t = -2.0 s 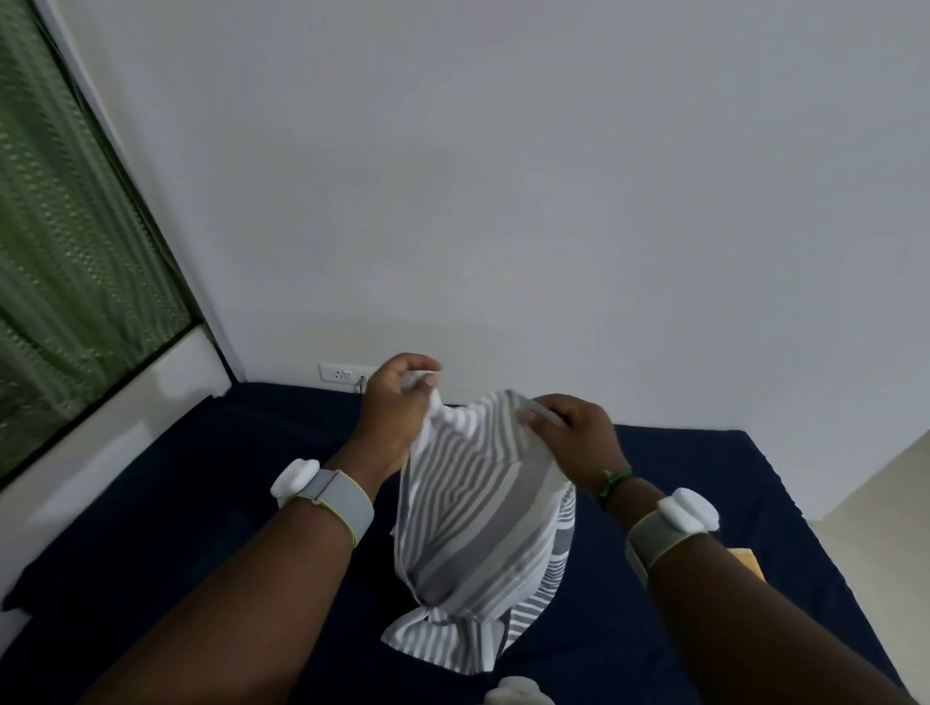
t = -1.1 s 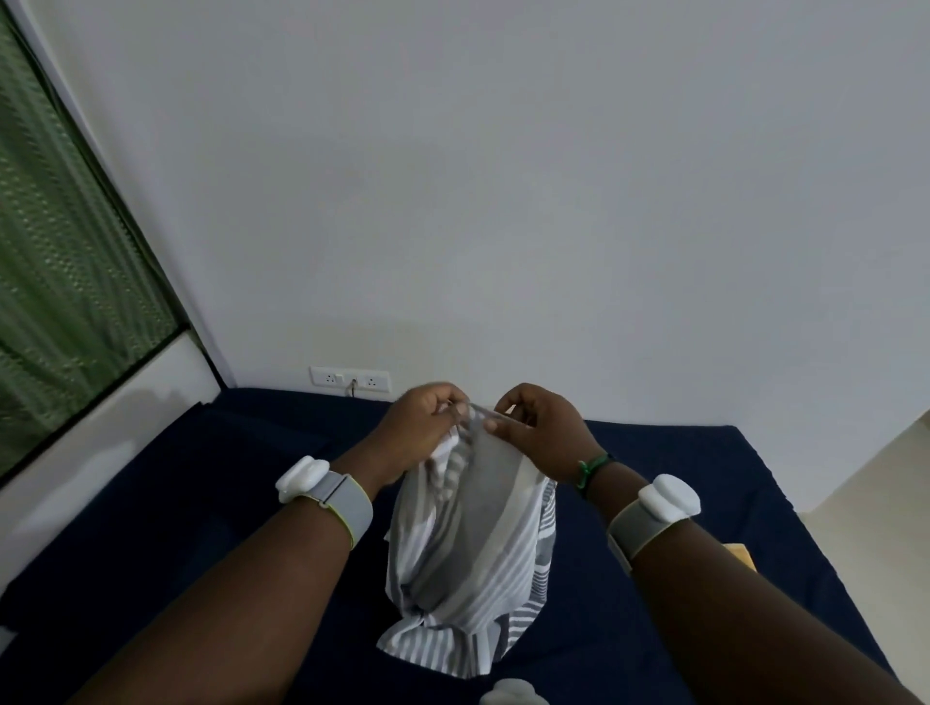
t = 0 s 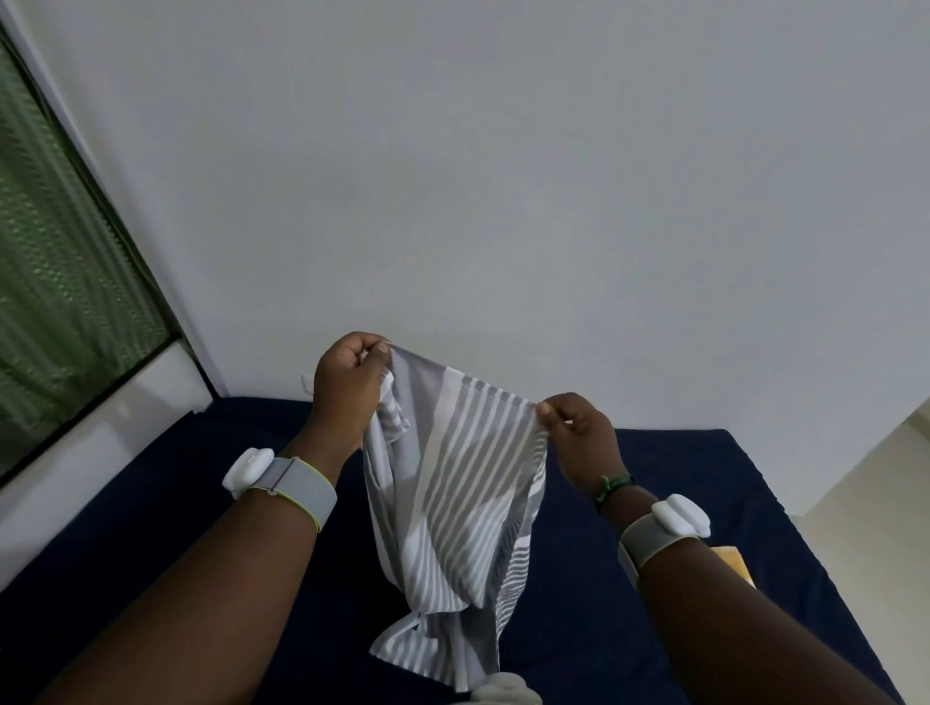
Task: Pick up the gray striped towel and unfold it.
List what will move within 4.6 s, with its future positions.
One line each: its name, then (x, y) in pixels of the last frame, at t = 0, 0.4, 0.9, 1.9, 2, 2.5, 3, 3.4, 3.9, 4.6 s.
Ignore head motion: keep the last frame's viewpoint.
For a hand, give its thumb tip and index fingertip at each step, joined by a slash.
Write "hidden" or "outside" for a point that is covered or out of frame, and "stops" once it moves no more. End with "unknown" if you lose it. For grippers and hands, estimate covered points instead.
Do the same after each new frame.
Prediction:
gray and white striped towel: (453, 509) (458, 499) (454, 561) (476, 559) (477, 559) (464, 504) (469, 538) (453, 526) (466, 525) (485, 537)
left hand: (377, 348)/(387, 353) (378, 318)/(389, 321) (491, 441)/(507, 421) (497, 407)/(508, 394) (495, 405)/(502, 413) (422, 346)/(429, 358) (485, 392)/(485, 412) (456, 373)/(464, 354) (453, 380)/(458, 394) (485, 390)/(491, 413)
right hand: (544, 406)/(541, 423) (567, 447)/(562, 442) (497, 416)/(503, 432) (506, 395)/(511, 418) (506, 393)/(508, 412) (563, 427)/(562, 438) (511, 395)/(515, 411) (541, 412)/(547, 432) (568, 430)/(559, 432) (583, 439)/(571, 438)

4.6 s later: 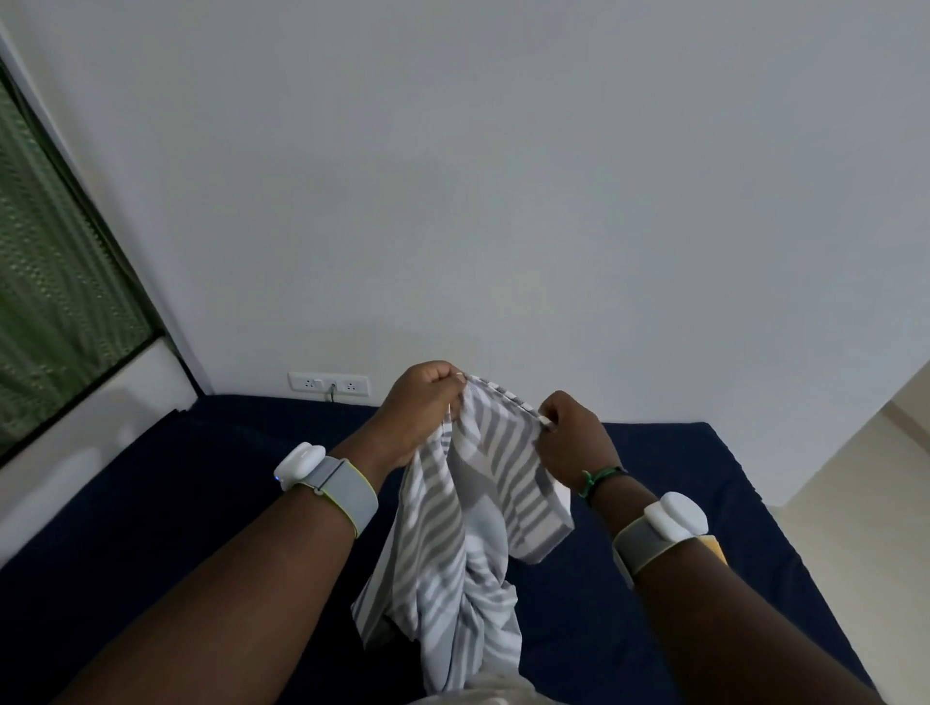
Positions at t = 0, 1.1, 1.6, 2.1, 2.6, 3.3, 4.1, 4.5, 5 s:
gray and white striped towel: (458, 523) (517, 538) (500, 568) (454, 535) (418, 551) (412, 562) (429, 529) (423, 464) (412, 431)
left hand: (458, 380)/(464, 402) (474, 416)/(477, 435) (457, 433)/(459, 427) (430, 382)/(437, 393) (422, 419)/(428, 423) (441, 421)/(451, 430) (425, 368)/(436, 373) (374, 267)/(387, 269) (333, 208)/(349, 209)
right hand: (555, 427)/(544, 427) (602, 419)/(614, 450) (594, 400)/(592, 420) (550, 374)/(547, 397) (511, 426)/(507, 440) (441, 416)/(439, 424) (439, 393)/(445, 384) (433, 342)/(458, 352) (427, 309)/(445, 314)

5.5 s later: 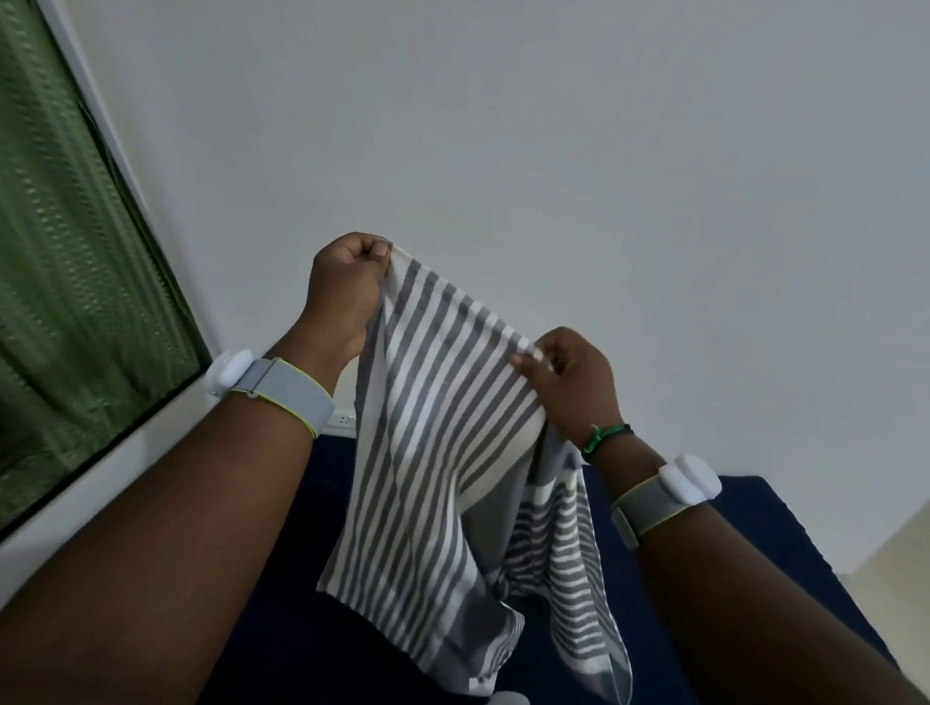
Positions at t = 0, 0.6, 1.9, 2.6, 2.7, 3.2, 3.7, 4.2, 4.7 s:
gray and white striped towel: (462, 480) (443, 462) (420, 458) (432, 500) (437, 493) (439, 528) (468, 566) (469, 536) (475, 510)
left hand: (377, 247)/(392, 247) (326, 225)/(342, 213) (228, 230)/(240, 221) (306, 284)/(317, 281) (268, 272)/(281, 268) (366, 317)/(376, 316) (504, 449)/(502, 457) (470, 377)/(477, 388) (421, 363)/(432, 370)
right hand: (509, 366)/(531, 372) (552, 415)/(545, 415) (595, 452)/(572, 439) (556, 426)/(538, 421) (574, 443)/(557, 437) (570, 456)/(559, 464) (518, 443)/(522, 452) (568, 462)/(561, 463) (589, 450)/(590, 446)

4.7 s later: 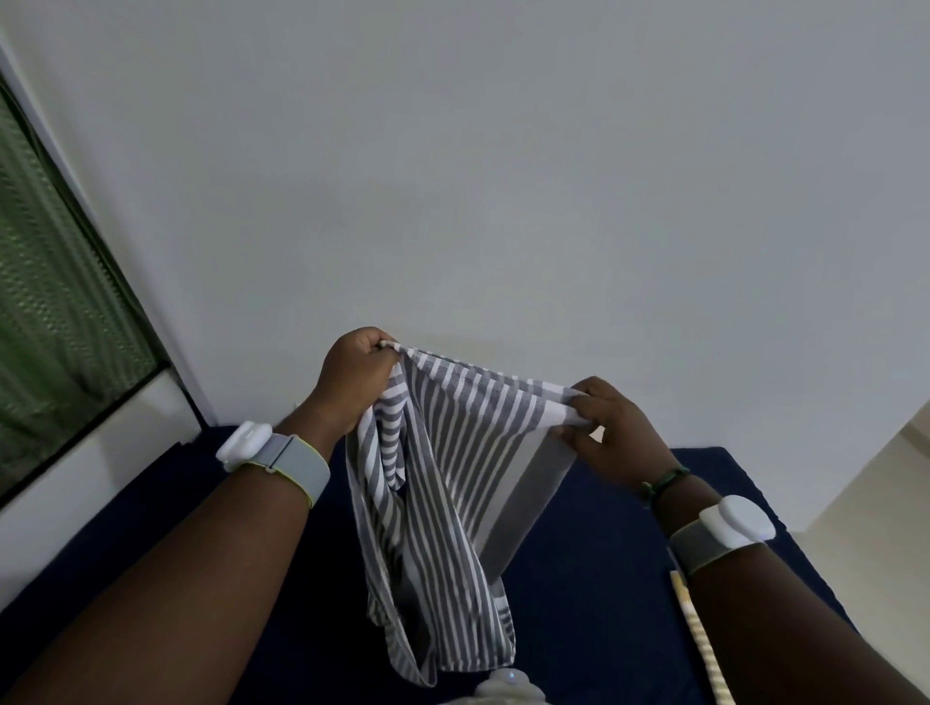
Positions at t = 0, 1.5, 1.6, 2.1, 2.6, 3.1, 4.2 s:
gray and white striped towel: (448, 494) (472, 494) (472, 516) (473, 527) (473, 524) (465, 554) (457, 569)
left hand: (387, 349)/(399, 356) (365, 290)/(364, 300) (386, 326)/(387, 328) (448, 367)/(451, 364) (450, 367)/(451, 368) (477, 382)/(476, 390) (464, 393)/(467, 397)
right hand: (558, 428)/(559, 425) (625, 333)/(623, 366) (594, 344)/(598, 379) (545, 356)/(558, 396) (553, 357)/(558, 395) (491, 377)/(487, 401) (471, 393)/(466, 402)

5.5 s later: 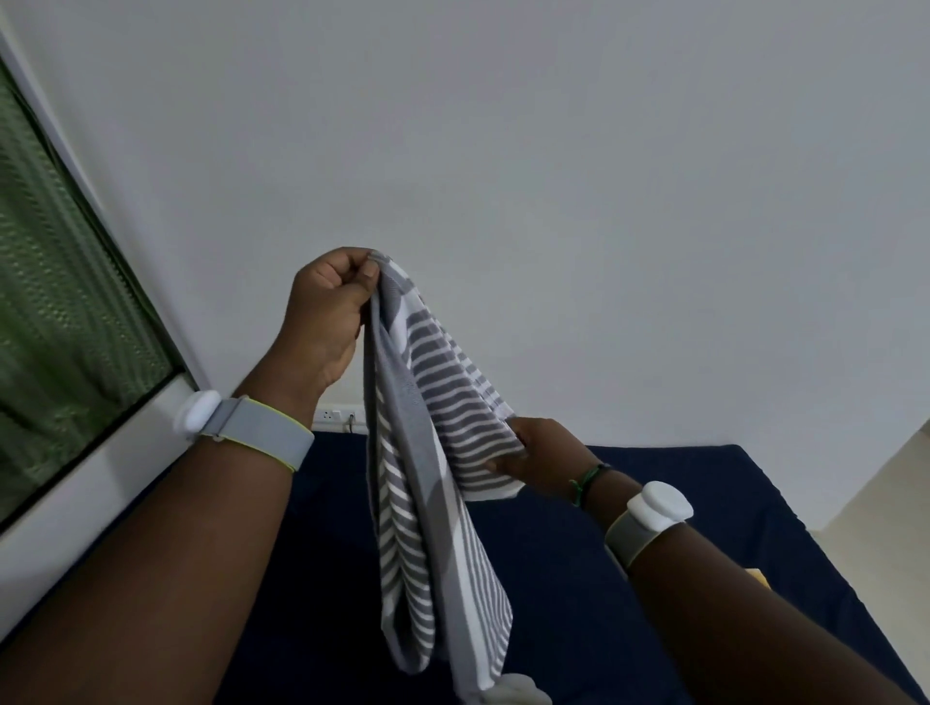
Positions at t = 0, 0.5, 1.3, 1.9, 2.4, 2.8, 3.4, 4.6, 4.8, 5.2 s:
gray and white striped towel: (433, 472) (428, 450) (437, 451) (435, 450) (438, 454) (439, 452) (499, 426) (503, 435) (496, 420) (483, 420)
left hand: (370, 273)/(385, 264) (323, 289)/(335, 281) (326, 296)/(338, 287) (327, 300)/(339, 291) (331, 298)/(342, 290) (336, 293)/(347, 285) (325, 252)/(339, 248) (351, 244)/(364, 243) (343, 244)/(358, 244) (340, 250)/(356, 251)
right hand: (497, 461)/(502, 448) (553, 408)/(561, 404) (580, 408)/(581, 408) (574, 410)/(569, 401) (577, 419)/(569, 412) (582, 409)/(586, 411) (637, 260)/(634, 264) (643, 269)/(637, 279) (640, 270)/(632, 278) (628, 287)/(622, 294)

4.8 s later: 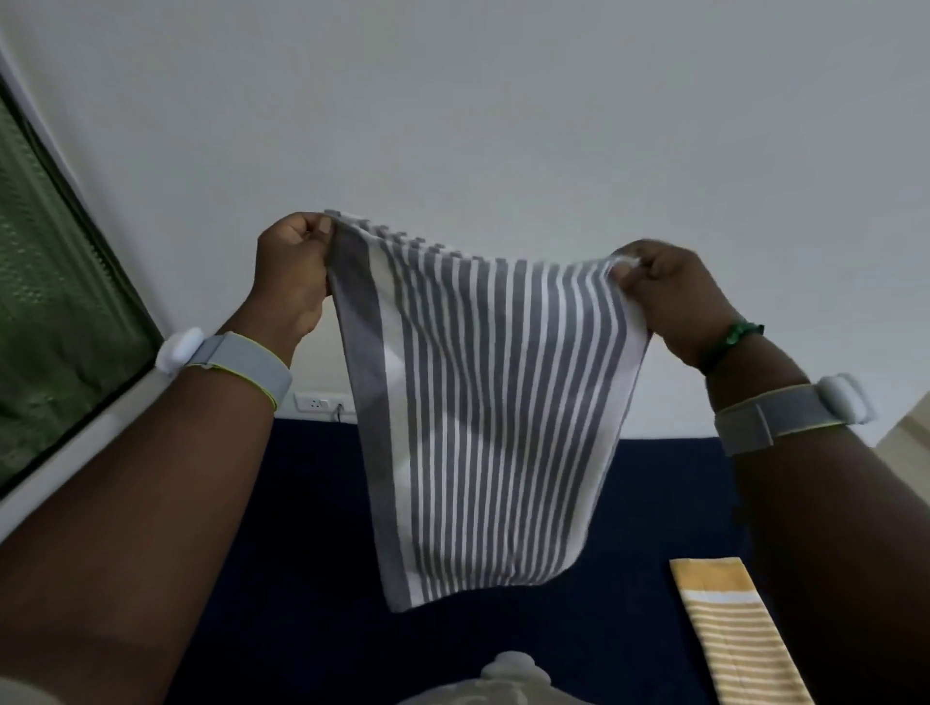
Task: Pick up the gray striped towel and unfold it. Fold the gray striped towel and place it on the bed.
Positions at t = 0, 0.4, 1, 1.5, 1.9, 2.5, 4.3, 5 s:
gray and white striped towel: (482, 407) (470, 407) (465, 436) (483, 412) (474, 418) (469, 430) (475, 364) (481, 585)
left hand: (329, 226)/(345, 227) (326, 232)/(342, 233) (325, 247)/(344, 248) (332, 249)/(350, 251) (329, 256)/(346, 259) (345, 268)/(356, 273) (396, 331)/(390, 334) (391, 698)/(399, 704)
right hand: (629, 257)/(621, 266) (618, 275)/(611, 283) (623, 280)/(617, 288) (626, 266)/(627, 277) (614, 280)/(608, 290) (602, 288)/(596, 301) (591, 326)/(586, 355) (607, 676)/(609, 694)

